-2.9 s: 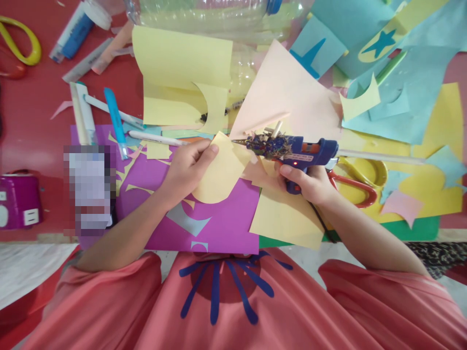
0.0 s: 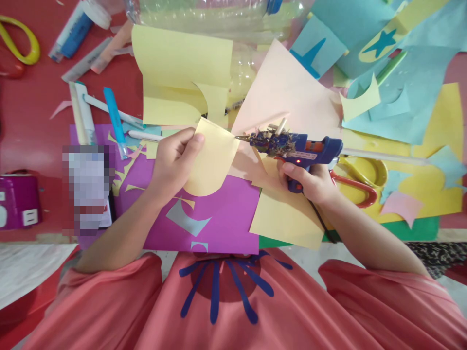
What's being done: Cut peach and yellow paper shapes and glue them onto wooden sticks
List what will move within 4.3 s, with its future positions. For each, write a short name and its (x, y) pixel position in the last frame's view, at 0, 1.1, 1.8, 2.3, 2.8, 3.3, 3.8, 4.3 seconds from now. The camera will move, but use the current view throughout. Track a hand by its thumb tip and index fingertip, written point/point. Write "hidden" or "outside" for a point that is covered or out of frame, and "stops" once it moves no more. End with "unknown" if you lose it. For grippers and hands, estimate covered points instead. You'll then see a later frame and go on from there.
blue hot glue gun: (301, 153) (300, 151) (318, 138) (424, 139) (406, 143) stops
rounded yellow paper cutout: (212, 158) (209, 155) (204, 149) (216, 160) (236, 176) (243, 167) (261, 161) (253, 172)
left hand: (199, 131)/(174, 154) (198, 126)/(168, 155) (173, 117)/(171, 144) (188, 132)/(191, 146) (216, 160)/(218, 158) (226, 162)/(219, 157) (209, 154)/(206, 159) (213, 146)/(208, 153)
right hand: (270, 162)/(277, 184) (269, 158)/(277, 182) (283, 150)/(279, 160) (403, 140)/(397, 161) (460, 132)/(409, 165) (241, 161)/(238, 171) (256, 151)/(258, 159) (246, 161)/(253, 167)

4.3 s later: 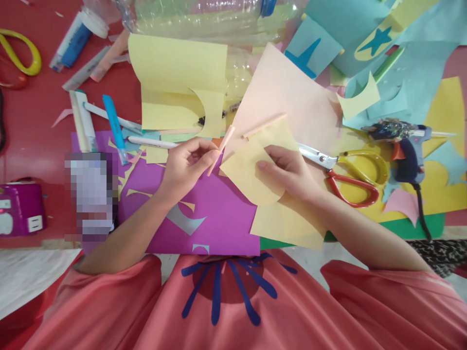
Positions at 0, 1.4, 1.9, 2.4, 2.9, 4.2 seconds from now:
rounded yellow paper cutout: (252, 173) (250, 184) (250, 184) (241, 192) (241, 196) (239, 195)
peach-colored stick: (221, 150) (230, 162) (232, 162) (235, 168) (240, 174) (238, 172)
left hand: (212, 148)/(206, 156) (218, 166)/(214, 170) (221, 166)/(218, 161) (221, 174)/(217, 174) (226, 177)/(223, 175) (224, 173)/(220, 173)
right hand: (245, 162)/(252, 169) (238, 172)/(228, 170) (239, 171)/(231, 172) (238, 181)/(236, 174) (240, 174)/(239, 171) (238, 172)/(235, 173)

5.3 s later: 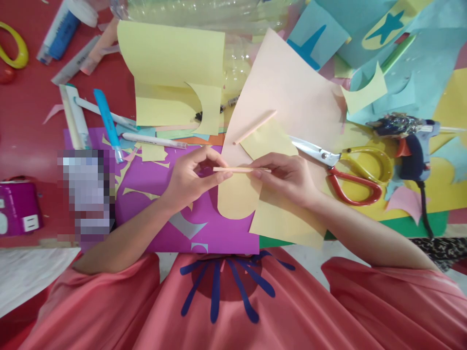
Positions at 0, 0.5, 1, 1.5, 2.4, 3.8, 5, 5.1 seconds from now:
left hand: (227, 169)/(212, 169) (225, 174)/(210, 160) (226, 178)/(221, 140) (224, 176)/(217, 137) (221, 173)/(218, 139) (227, 177)/(238, 170) (228, 173)/(226, 168) (227, 172)/(226, 168)
right hand: (239, 171)/(234, 172) (241, 170)/(235, 171) (241, 170)/(234, 172) (241, 169)/(234, 172) (245, 164)/(239, 166) (239, 174)/(233, 171) (239, 181)/(223, 171) (239, 180)/(221, 170)

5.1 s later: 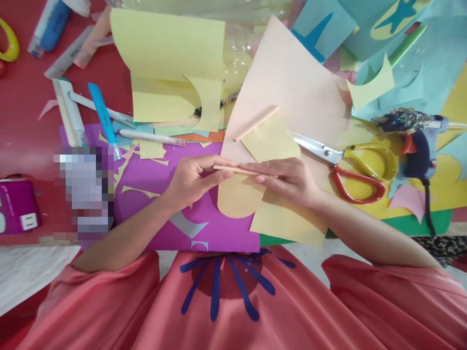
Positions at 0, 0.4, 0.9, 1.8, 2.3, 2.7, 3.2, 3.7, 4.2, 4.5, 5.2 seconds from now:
rounded yellow paper cutout: (240, 194) (239, 194) (237, 192) (240, 193) (238, 181) (240, 184) (243, 192) (243, 193) (243, 188) (243, 190) (244, 194)
peach-colored stick: (242, 171) (241, 171) (238, 166) (241, 168) (237, 155) (239, 160) (243, 168) (245, 167) (246, 162) (246, 163) (246, 168)
left hand: (228, 170)/(226, 165) (228, 168)/(226, 167) (226, 164)/(223, 164) (228, 166)/(228, 165) (216, 156)/(218, 150) (216, 160)/(221, 154) (220, 170)/(228, 161) (220, 170)/(233, 164) (211, 152)/(215, 156) (209, 150)/(210, 152) (219, 167)/(215, 162)
right hand: (240, 178)/(222, 168) (242, 178)/(221, 167) (241, 190)/(222, 162) (254, 188)/(232, 174) (284, 131)/(273, 142) (296, 128)/(277, 160) (241, 169)/(234, 169) (239, 168)/(230, 168) (241, 162)/(234, 162) (243, 162)/(234, 162) (242, 167)/(237, 168)

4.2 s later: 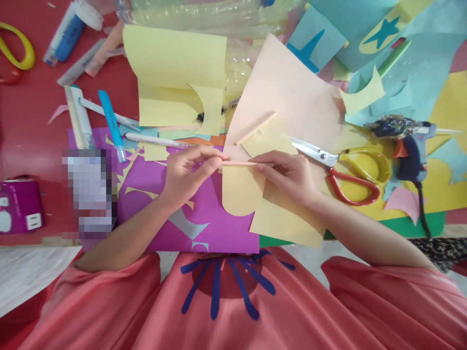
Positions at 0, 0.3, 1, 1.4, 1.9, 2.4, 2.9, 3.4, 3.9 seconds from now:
rounded yellow paper cutout: (243, 190) (243, 191) (243, 192) (218, 178) (201, 153) (164, 129) stops
peach-colored stick: (246, 164) (246, 165) (246, 167) (221, 151) (206, 138) (190, 128) stops
yellow paper cutout with stick attached: (267, 139) (267, 139) (267, 139) (267, 139) (267, 139) (245, 165) (214, 171) (175, 169) (175, 169)
large peach paper sheet: (284, 105) (284, 105) (284, 105) (284, 105) (284, 105) (284, 105) (284, 105) (300, 86) (203, 41)
red and yellow handled scissors: (338, 166) (338, 166) (338, 166) (338, 166) (338, 166) (338, 166) (340, 167) (342, 165) (356, 153)
left hand: (213, 155)/(216, 158) (211, 153)/(211, 155) (219, 169)/(216, 165) (201, 148)/(208, 150) (224, 174)/(236, 156) (216, 161)/(217, 146) (184, 137)/(198, 132) (224, 103)/(237, 94) (150, 85)/(148, 58)
right hand: (241, 164)/(234, 165) (242, 165)/(234, 164) (241, 169)/(237, 170) (255, 154)/(248, 173) (246, 166)/(240, 164) (228, 211)/(221, 177) (290, 159)/(285, 144) (301, 154)/(296, 147) (315, 140)/(314, 128)

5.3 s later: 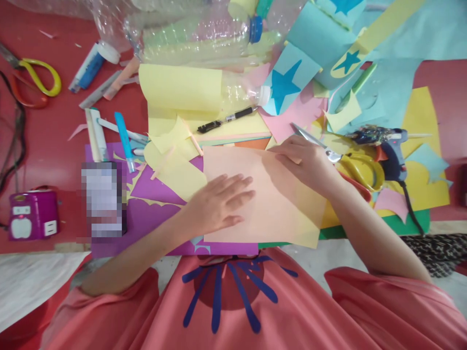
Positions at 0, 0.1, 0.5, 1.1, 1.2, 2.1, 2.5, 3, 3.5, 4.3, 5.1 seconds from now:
large peach paper sheet: (259, 194) (260, 197) (260, 192) (260, 187) (260, 190) (260, 186) (268, 132) (259, 188) (258, 189) stops
left hand: (231, 214)/(245, 190) (238, 218)/(251, 190) (240, 211)/(251, 183) (240, 215)/(251, 189) (240, 215)/(250, 187) (236, 211)/(247, 189) (230, 196)/(243, 184) (237, 212)/(249, 193) (236, 206)/(247, 193) (232, 199)/(248, 191) (237, 202)/(231, 166)
right hand: (268, 153)/(256, 154) (267, 153)/(254, 155) (251, 153)/(239, 151) (266, 139)/(250, 142) (266, 140)/(249, 144) (275, 139)/(263, 127) (304, 134)/(303, 128) (303, 152)/(295, 154) (244, 148)/(233, 146) (249, 177)/(232, 165) (248, 175)/(234, 171)

